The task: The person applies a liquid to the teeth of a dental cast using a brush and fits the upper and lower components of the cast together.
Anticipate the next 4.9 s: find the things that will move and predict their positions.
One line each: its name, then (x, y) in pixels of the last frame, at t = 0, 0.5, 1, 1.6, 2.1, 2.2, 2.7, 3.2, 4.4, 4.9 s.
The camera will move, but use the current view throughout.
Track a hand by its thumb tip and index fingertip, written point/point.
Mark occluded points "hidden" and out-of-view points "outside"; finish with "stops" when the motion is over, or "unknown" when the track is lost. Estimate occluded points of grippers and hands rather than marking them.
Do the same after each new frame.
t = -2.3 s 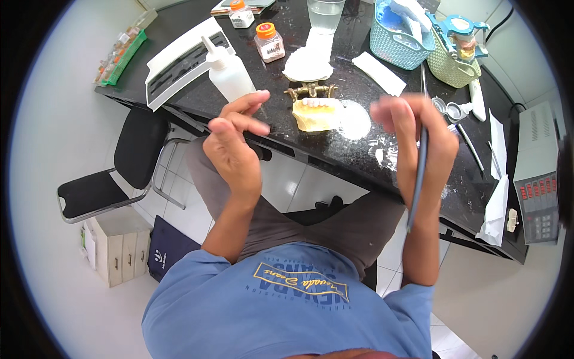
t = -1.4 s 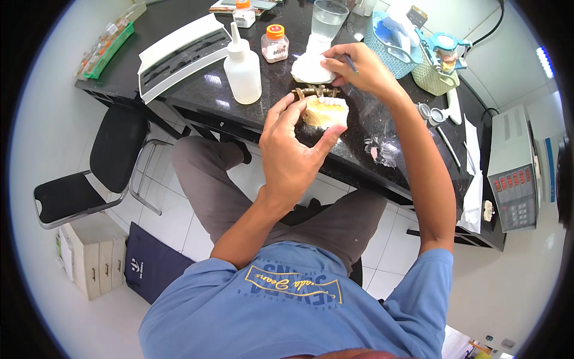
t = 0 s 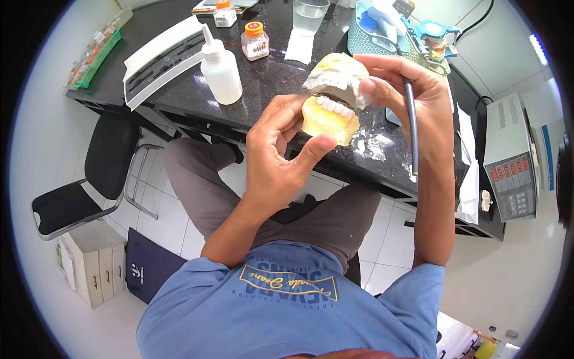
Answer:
dental cast on brass articulator: (334, 101) (336, 104) (338, 106) (346, 113) (346, 112) (347, 111) (343, 110) (339, 111) (338, 118) (339, 117)
thin dark gray brush: (412, 109) (419, 117) (423, 122) (432, 130) (432, 131) (431, 132) (424, 136) (421, 138) (418, 145) (416, 141)
left hand: (337, 138)/(322, 100) (341, 150)/(321, 101) (345, 155)/(323, 105) (355, 166)/(323, 107) (356, 169)/(318, 110) (353, 166)/(321, 104) (349, 162)/(322, 111) (342, 161)/(320, 113) (315, 160)/(307, 101) (314, 158)/(313, 105)
right hand: (360, 82)/(359, 61) (364, 90)/(365, 64) (367, 96)/(370, 67) (379, 109)/(383, 75) (382, 111)/(386, 75) (380, 110)/(384, 75) (372, 109)/(376, 75) (371, 112)/(375, 77) (371, 107)/(378, 78) (368, 105)/(372, 75)

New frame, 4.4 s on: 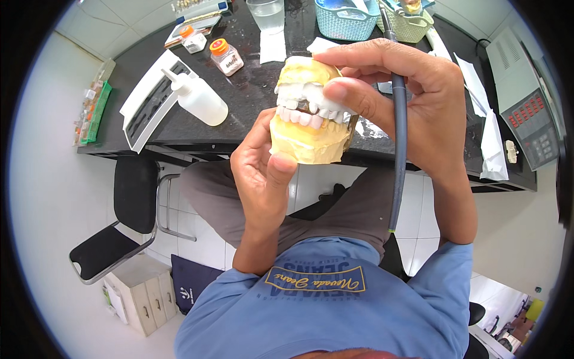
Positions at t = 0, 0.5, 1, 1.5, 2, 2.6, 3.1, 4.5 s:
dental cast on brass articulator: (310, 110) (309, 109) (306, 110) (308, 113) (306, 109) (304, 99) (310, 116) (301, 114)
thin dark gray brush: (400, 115) (397, 110) (401, 110) (394, 103) (388, 97) (403, 47) (420, 41) (439, 66)
left hand: (284, 165)/(283, 100) (282, 163)/(290, 103) (327, 153)/(294, 120) (324, 139)/(298, 127) (316, 130)/(295, 124) (307, 166)/(289, 116) (327, 182)/(301, 132) (322, 174)/(293, 141)
right hand: (330, 91)/(330, 55) (328, 89)/(324, 55) (337, 84)/(330, 59) (338, 81)/(330, 63) (333, 78)/(326, 60) (347, 31)/(331, 23) (345, 16)/(333, 25) (345, 23)/(332, 13)

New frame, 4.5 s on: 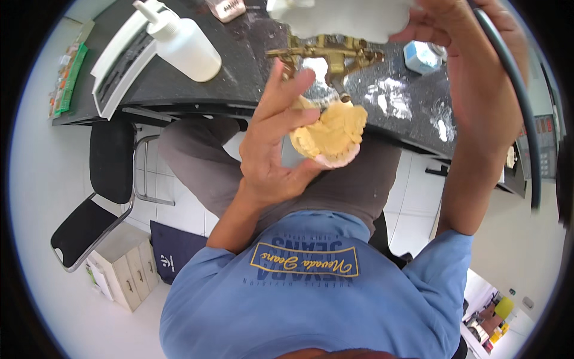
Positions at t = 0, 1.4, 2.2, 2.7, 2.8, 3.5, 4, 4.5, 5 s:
dental cast on brass articulator: (332, 76) (371, 64) (318, 62) (275, 52) (269, 50) (261, 42) (263, 36) (274, 38) (276, 40)
thin dark gray brush: (516, 81) (494, 118) (404, 10) outside outside outside outside (383, 3) (382, 115)
left hand: (337, 152)/(312, 109) (381, 152)/(310, 55) (355, 161)/(288, 78) (309, 132)/(264, 74) (304, 125)/(259, 73) (322, 92)/(257, 59) (323, 78)/(262, 56) (326, 76)/(272, 52) (333, 75)/(278, 59)
right hand: outside (434, 52)/outside outside outside outside outside outside outside (352, 85)/(368, 67)

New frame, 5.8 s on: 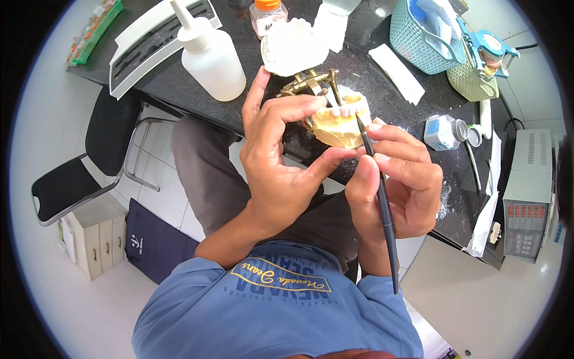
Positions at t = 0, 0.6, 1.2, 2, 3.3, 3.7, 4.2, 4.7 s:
thin dark gray brush: (381, 193) (380, 188) (378, 186) (381, 190) (381, 186) (381, 188) (390, 184) (381, 183)
left hand: (353, 153)/(314, 112) (348, 151)/(316, 110) (347, 152)/(315, 110) (344, 152)/(316, 110) (346, 153)/(311, 107) (343, 151)/(313, 107) (345, 152)/(313, 97) (349, 134)/(321, 87)
right hand: (357, 157)/(382, 158) (356, 146)/(383, 155) (355, 145)/(380, 153) (356, 149)/(382, 155) (356, 144)/(380, 149) (357, 147)/(379, 150) (357, 162)/(388, 157) (358, 173)/(389, 176)

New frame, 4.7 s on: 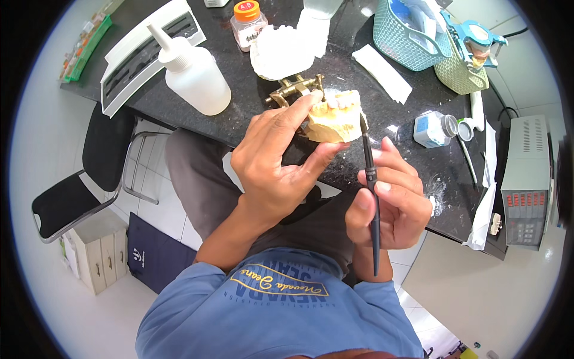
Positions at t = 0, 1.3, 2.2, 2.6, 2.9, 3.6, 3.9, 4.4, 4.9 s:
thin dark gray brush: (372, 190) (372, 186) (373, 182) (373, 181) (374, 182) (369, 180) (368, 180) (371, 178) (385, 178)
left hand: (338, 141)/(307, 96) (351, 149)/(316, 104) (351, 148)/(316, 106) (348, 147)/(315, 104) (350, 150)/(314, 105) stops
right hand: (348, 181)/(380, 183) (356, 176)/(381, 174) (354, 172)/(377, 170) (354, 172)/(380, 169) (351, 174)/(376, 170) (351, 172)/(375, 168) (352, 173)/(374, 167) (355, 172)/(376, 166) (362, 177)/(389, 168)

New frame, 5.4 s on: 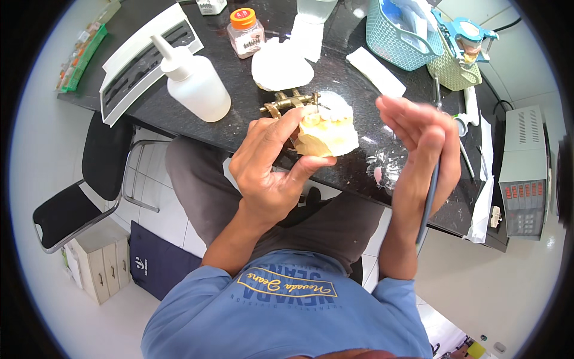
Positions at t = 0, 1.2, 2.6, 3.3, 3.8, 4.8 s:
dental cast on brass articulator: (304, 102) (290, 218) (267, 209) (266, 204) (266, 204) (270, 201)
thin dark gray brush: (434, 171) (398, 246) (352, 212) (339, 221) stops
left hand: (334, 156)/(297, 106) (199, 222)/(235, 155) (280, 206)/(251, 175) (286, 192)/(256, 175) (285, 195)/(258, 173) (284, 199)/(267, 167)
right hand: (436, 121)/(404, 105) (347, 241)/(374, 176) (356, 226)/(361, 205) (337, 233)/(348, 215) (336, 235)/(344, 217) (332, 227)/(341, 214)

